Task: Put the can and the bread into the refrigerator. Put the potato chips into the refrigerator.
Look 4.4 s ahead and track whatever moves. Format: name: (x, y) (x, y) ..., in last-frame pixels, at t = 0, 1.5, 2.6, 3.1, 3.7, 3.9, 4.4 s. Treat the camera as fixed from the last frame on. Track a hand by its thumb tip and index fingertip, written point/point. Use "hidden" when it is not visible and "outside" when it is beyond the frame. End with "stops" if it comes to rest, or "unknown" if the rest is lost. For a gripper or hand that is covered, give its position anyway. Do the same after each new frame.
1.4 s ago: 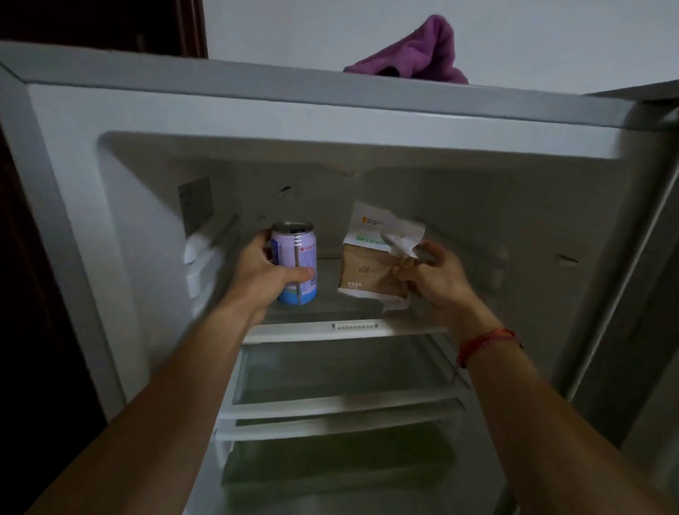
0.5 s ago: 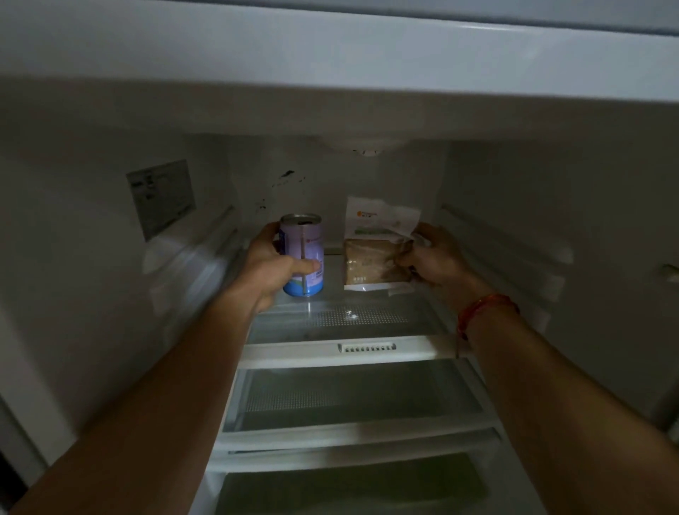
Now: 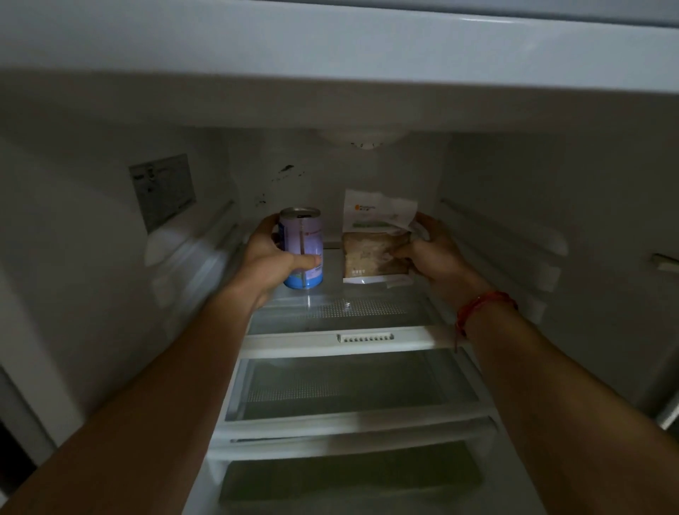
purple and blue can: (301, 247) (280, 272) (280, 272) (280, 272) (280, 272) hidden hidden
packaged bread: (377, 239) (362, 323) (362, 323) (362, 323) (362, 323) hidden hidden
left hand: (317, 264)/(297, 226) (311, 378)/(267, 292) unknown
right hand: (396, 259)/(389, 234) (392, 343)/(420, 268) unknown

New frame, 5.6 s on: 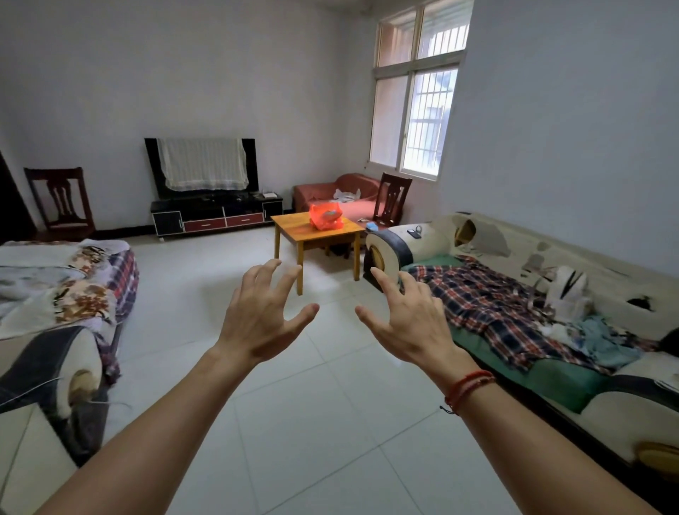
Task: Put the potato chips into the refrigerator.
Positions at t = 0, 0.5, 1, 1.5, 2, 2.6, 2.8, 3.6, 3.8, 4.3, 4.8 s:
left hand: (314, 305)/(299, 270) (309, 240)/(301, 223) (319, 218)/(312, 206) (333, 202)/(327, 195) (326, 195)/(321, 189) (325, 186)/(320, 183) (326, 184)/(322, 182) (324, 190)/(320, 189) (322, 193)/(319, 192) (324, 197)/(320, 199) (326, 207)/(323, 210)
right hand: (359, 302)/(376, 264) (338, 242)/(350, 222) (342, 218)/(351, 206) (352, 202)/(358, 194) (344, 194)/(348, 188) (338, 188)/(342, 183) (338, 188)/(342, 184) (332, 190)/(335, 187) (331, 192)/(334, 190) (330, 197)/(333, 196) (330, 205)/(333, 205)

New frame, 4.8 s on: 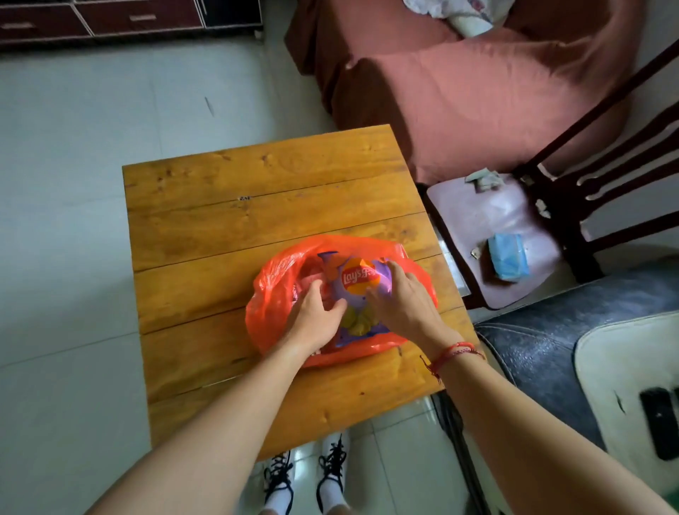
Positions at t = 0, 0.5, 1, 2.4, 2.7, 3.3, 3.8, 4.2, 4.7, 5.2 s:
left hand: (345, 298)/(327, 279) (352, 288)/(335, 287) (336, 295)/(330, 304) unknown
right hand: (367, 289)/(388, 260) (370, 290)/(378, 292) (359, 302)/(375, 317) unknown

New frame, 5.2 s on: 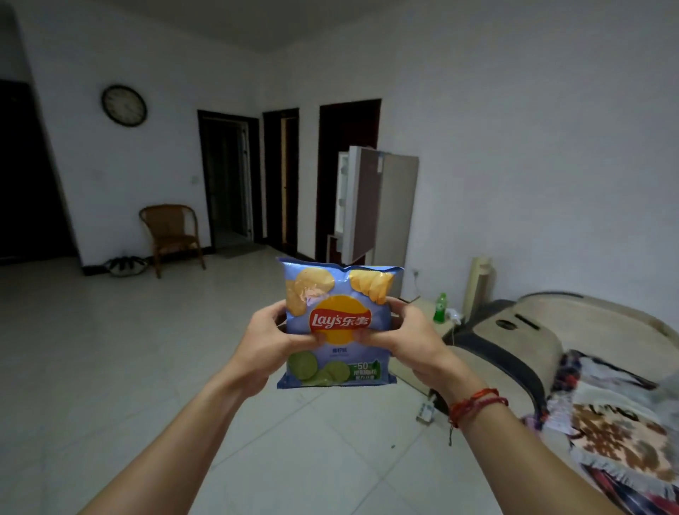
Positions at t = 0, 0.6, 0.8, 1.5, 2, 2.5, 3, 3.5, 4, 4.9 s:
blue Lay's potato chip bag: (338, 324) (269, 306) (267, 294) (283, 237) (274, 223) (274, 208) (287, 200) (291, 197) (294, 191) (324, 193)
left hand: (322, 343)/(321, 312) (256, 320)/(254, 296) (254, 306)/(253, 286) (276, 242)/(273, 234) (269, 226)/(268, 220) (269, 211)/(269, 205) (282, 202)/(281, 198) (287, 199)/(287, 196) (290, 193)/(290, 190) (321, 194)/(323, 191)
right hand: (352, 338)/(363, 306) (281, 317)/(293, 289) (279, 302)/(290, 278) (290, 242)/(295, 232) (280, 227)/(285, 221) (279, 210)/(283, 206) (290, 203)/(293, 199) (294, 199)/(297, 196) (296, 193)/(299, 191) (325, 194)/(329, 193)

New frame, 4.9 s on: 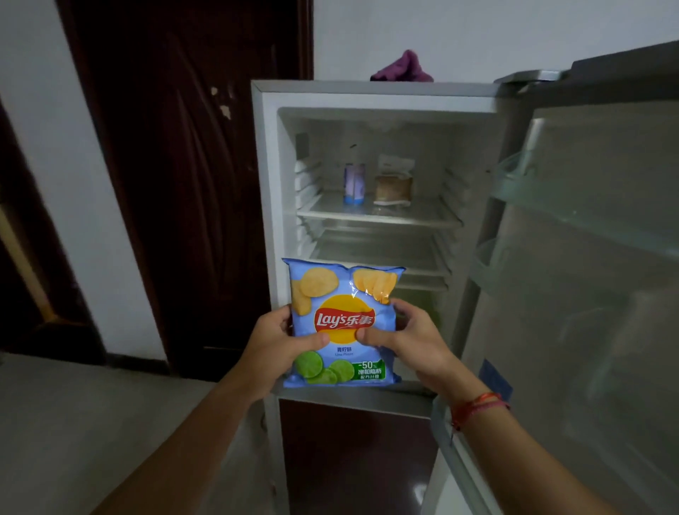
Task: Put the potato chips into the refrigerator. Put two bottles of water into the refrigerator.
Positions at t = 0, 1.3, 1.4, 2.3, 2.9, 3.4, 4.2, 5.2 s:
blue Lay's potato chip bag: (342, 324) (464, 370) (486, 391) (657, 374) outside outside (616, 366) (616, 366)
left hand: (328, 339)/(323, 313) (473, 397)/(499, 370) (494, 410)/(526, 384) (675, 375)/(676, 342) outside outside (611, 405)/(612, 320) outside
right hand: (358, 337)/(364, 312) (519, 439)/(567, 422) (556, 467)/(608, 450) outside outside outside outside unknown

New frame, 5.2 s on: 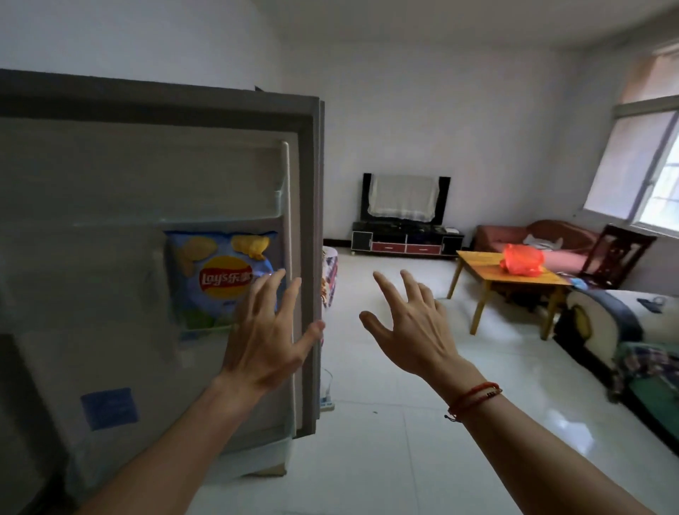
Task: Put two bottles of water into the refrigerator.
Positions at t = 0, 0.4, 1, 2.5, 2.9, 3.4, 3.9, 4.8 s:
left hand: (321, 318)/(295, 281) (380, 334)/(364, 295) (521, 374)/(501, 326) (559, 283)/(544, 268) (561, 264)/(548, 254) (565, 245)/(554, 239) (560, 240)/(552, 235) (566, 230)/(558, 227)
right hand: (363, 311)/(379, 268) (446, 340)/(471, 297) (624, 410)/(666, 362) (600, 293)/(617, 277) (597, 276)/(612, 264) (592, 254)/(602, 245) (581, 244)/(589, 238) (580, 237)/(585, 232)

